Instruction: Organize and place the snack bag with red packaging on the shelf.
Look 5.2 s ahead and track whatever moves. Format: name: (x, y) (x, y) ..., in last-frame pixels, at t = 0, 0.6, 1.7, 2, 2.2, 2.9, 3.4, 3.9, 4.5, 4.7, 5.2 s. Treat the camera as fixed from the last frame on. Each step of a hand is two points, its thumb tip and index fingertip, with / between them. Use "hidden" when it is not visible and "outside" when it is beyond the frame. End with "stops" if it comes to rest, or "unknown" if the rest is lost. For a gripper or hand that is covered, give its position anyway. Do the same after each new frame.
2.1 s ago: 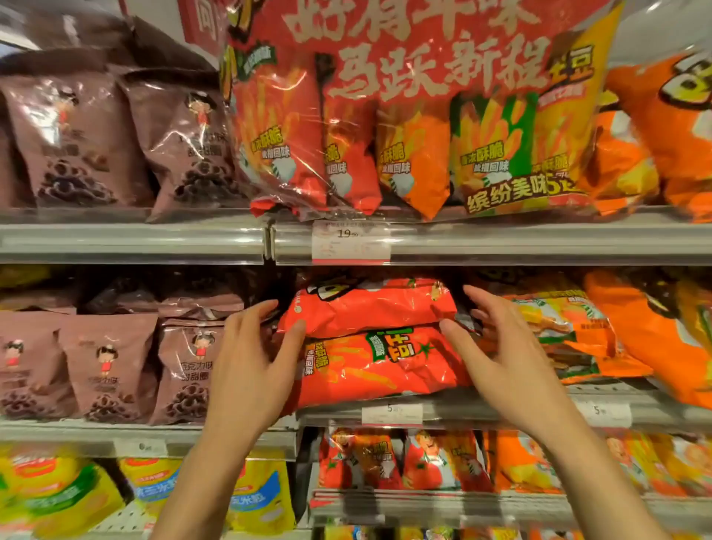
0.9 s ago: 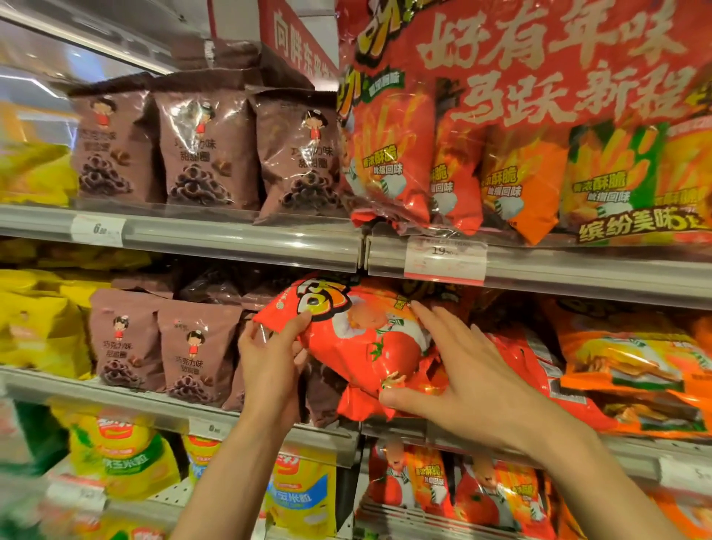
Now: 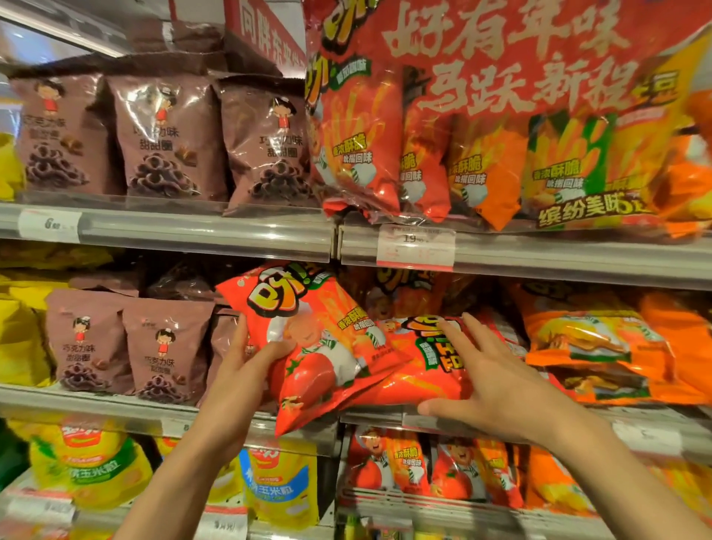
red tomato snack bag: (311, 340) (303, 351) (381, 328) (387, 329) (387, 329) (392, 329) (391, 319) (397, 316) (409, 303) stops
red tomato snack bag: (417, 362) (420, 348) (501, 370) (509, 376) (515, 374) (520, 372) (521, 371) (519, 374) (488, 385) (487, 389) (450, 392)
left hand: (290, 345)/(278, 303) (294, 362)/(270, 311) (370, 333)/(348, 313) (390, 334)/(359, 309) (393, 337)/(383, 323) (400, 334)/(392, 318) (409, 325)/(357, 303) (398, 330)/(361, 305) (447, 333)/(435, 326) (493, 342)/(482, 346) (453, 355)/(453, 343)
right hand: (418, 407)/(442, 313) (435, 379)/(444, 311) (575, 402)/(561, 320) (584, 407)/(570, 321) (580, 407)/(569, 322) (598, 400)/(583, 318) (609, 404)/(588, 320) (595, 400)/(582, 322) (562, 402)/(543, 323) (564, 404)/(545, 324) (523, 399)/(509, 314)

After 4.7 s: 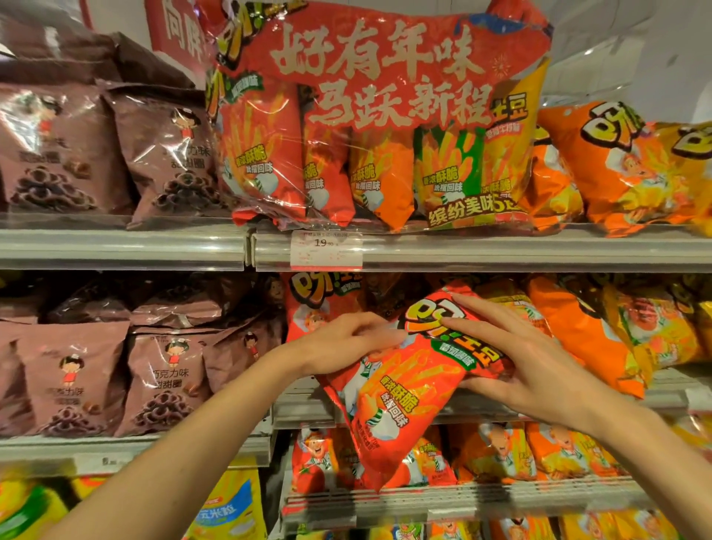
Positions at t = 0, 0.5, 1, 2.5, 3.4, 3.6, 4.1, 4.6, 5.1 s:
red tomato snack bag: (409, 379) (374, 385) (307, 356) (309, 354) (311, 353) (312, 353) (315, 352) (323, 355) (384, 343)
red tomato snack bag: hidden hidden (401, 349) (395, 329) (391, 318) (391, 317) (392, 310) (394, 314) hidden
orange snack bag: (512, 303) (512, 303) (512, 303) (512, 303) (512, 303) (512, 303) (512, 303) (512, 303) (499, 315)
left hand: (403, 333)/(399, 338) (368, 349)/(371, 339) (293, 342)/(282, 336) (295, 340)/(279, 340) (295, 338)/(278, 336) (296, 338)/(281, 338) (295, 339)/(286, 338) (307, 340)/(295, 342) (375, 319)/(352, 341)
right hand: (459, 381)/(445, 312) (425, 381)/(413, 306) (409, 384)/(412, 336) (385, 338)/(416, 303) (379, 330)/(410, 301) (390, 338)/(405, 301) (396, 335)/(407, 306) (430, 352)/(425, 343) (452, 350)/(456, 342)

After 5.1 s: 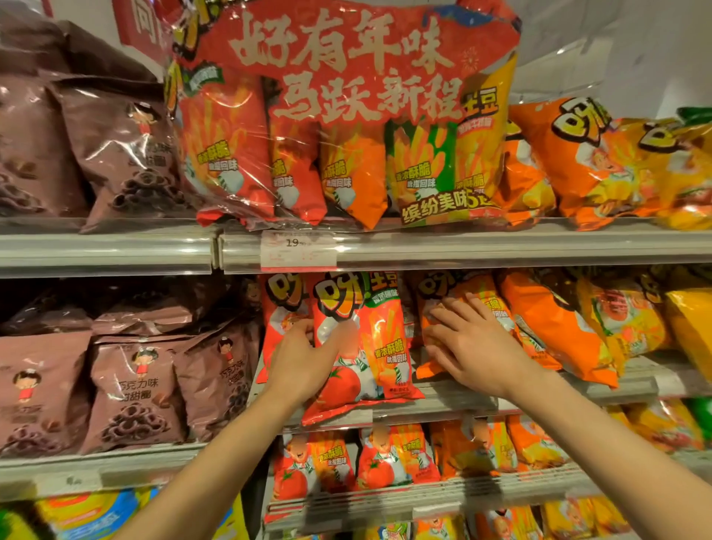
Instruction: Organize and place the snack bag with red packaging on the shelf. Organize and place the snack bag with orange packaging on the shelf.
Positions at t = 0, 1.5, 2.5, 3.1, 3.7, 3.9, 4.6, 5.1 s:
red tomato snack bag: (284, 315) (305, 327) (296, 327) stops
red tomato snack bag: (362, 343) (381, 329) (388, 324) stops
orange snack bag: (473, 312) (476, 318) (476, 318) (476, 318) (476, 318) (476, 318) (479, 320) (488, 317)
left hand: (351, 319)/(329, 343) (305, 356)/(294, 313) (303, 455)/(301, 420) (445, 482)/(430, 450) (520, 417)/(504, 391) (513, 393)/(500, 378) (492, 321)/(446, 311) (503, 319)/(467, 303)
right hand: (431, 348)/(435, 339) (387, 376)/(392, 313) (382, 475)/(394, 440) (548, 500)/(538, 478) (612, 434)/(605, 415) (620, 393)/(609, 372) (553, 328)/(557, 288) (547, 312)/(561, 287)

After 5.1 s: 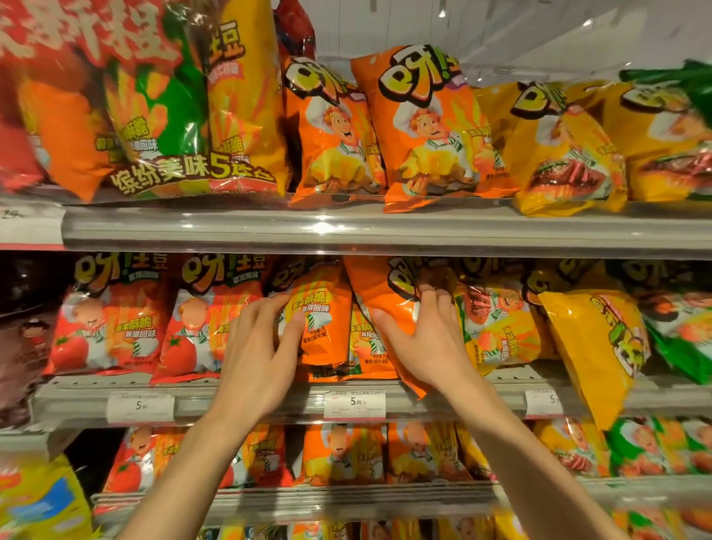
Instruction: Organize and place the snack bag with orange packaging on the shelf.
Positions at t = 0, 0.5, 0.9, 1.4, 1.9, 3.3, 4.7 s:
orange snack bag: (314, 312) (311, 311) (314, 312) (313, 311) (312, 311) (327, 325) (229, 344)
orange snack bag: (367, 347) (367, 347) (367, 347) (367, 347) (367, 347) hidden (329, 311)
orange snack bag: (395, 312) (392, 315) (424, 311) (421, 311) (433, 307) (424, 309) (424, 309)
left hand: (300, 315)/(291, 295) (296, 319)/(288, 296) (300, 317)/(288, 297) (296, 320)/(288, 297) (295, 319)/(286, 296) (295, 316)/(274, 290) (211, 317)/(179, 281)
right hand: (380, 309)/(422, 281) (385, 330)/(412, 275) (404, 317)/(436, 290) (405, 326)/(422, 285) (411, 310)/(436, 293) (343, 299)/(369, 288) (316, 319)/(365, 283)

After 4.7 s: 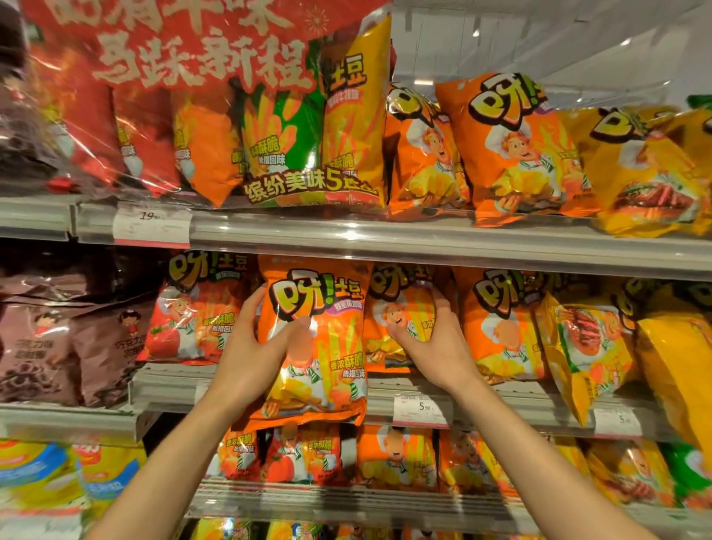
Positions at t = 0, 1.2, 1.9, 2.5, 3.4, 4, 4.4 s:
orange snack bag: (314, 343) (317, 343) (318, 341) (355, 343) (401, 320) (403, 325) (408, 325)
orange snack bag: (398, 317) (395, 306) (392, 303) (426, 297) hidden hidden hidden
left hand: (307, 316)/(272, 281) (309, 318)/(277, 282) (310, 316)/(279, 282) (348, 319)/(310, 279) (395, 344)/(377, 292) (383, 358)/(370, 320) (434, 424)/(428, 402)
right hand: (390, 324)/(432, 293) (393, 330)/(408, 291) (402, 335)/(392, 293) (415, 333)/(418, 306) (419, 355)/(428, 300) (431, 366)/(450, 324) (541, 447)/(534, 428)

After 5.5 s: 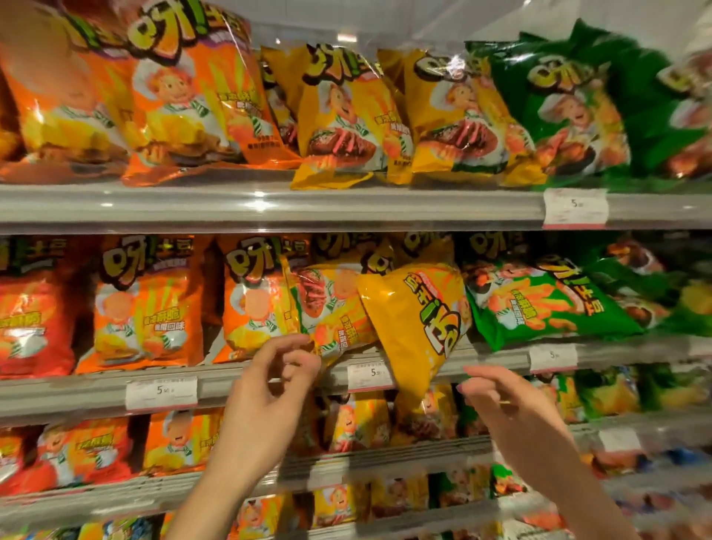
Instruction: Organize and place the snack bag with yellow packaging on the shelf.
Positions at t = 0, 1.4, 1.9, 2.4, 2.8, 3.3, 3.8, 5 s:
yellow snack bag: (332, 303) (343, 314) (363, 294) (369, 296) (360, 293) (372, 258) stops
yellow snack bag: (417, 321) (419, 316) (426, 317) (428, 318) (426, 321) (422, 324) (414, 327) (388, 321)
left hand: (316, 355)/(315, 341) (336, 287)/(311, 301) (349, 280)/(330, 298) (375, 332)/(345, 269) (362, 319)/(334, 277) (378, 273)/(378, 282) (408, 298)/(393, 277) (311, 299)/(283, 319)
right hand: (469, 387)/(458, 380) (406, 330)/(431, 263) (412, 327)/(436, 263) (414, 329)/(437, 264) (414, 331)/(437, 266) (410, 349)/(424, 275) (459, 301)/(452, 277) (432, 308)/(448, 287)

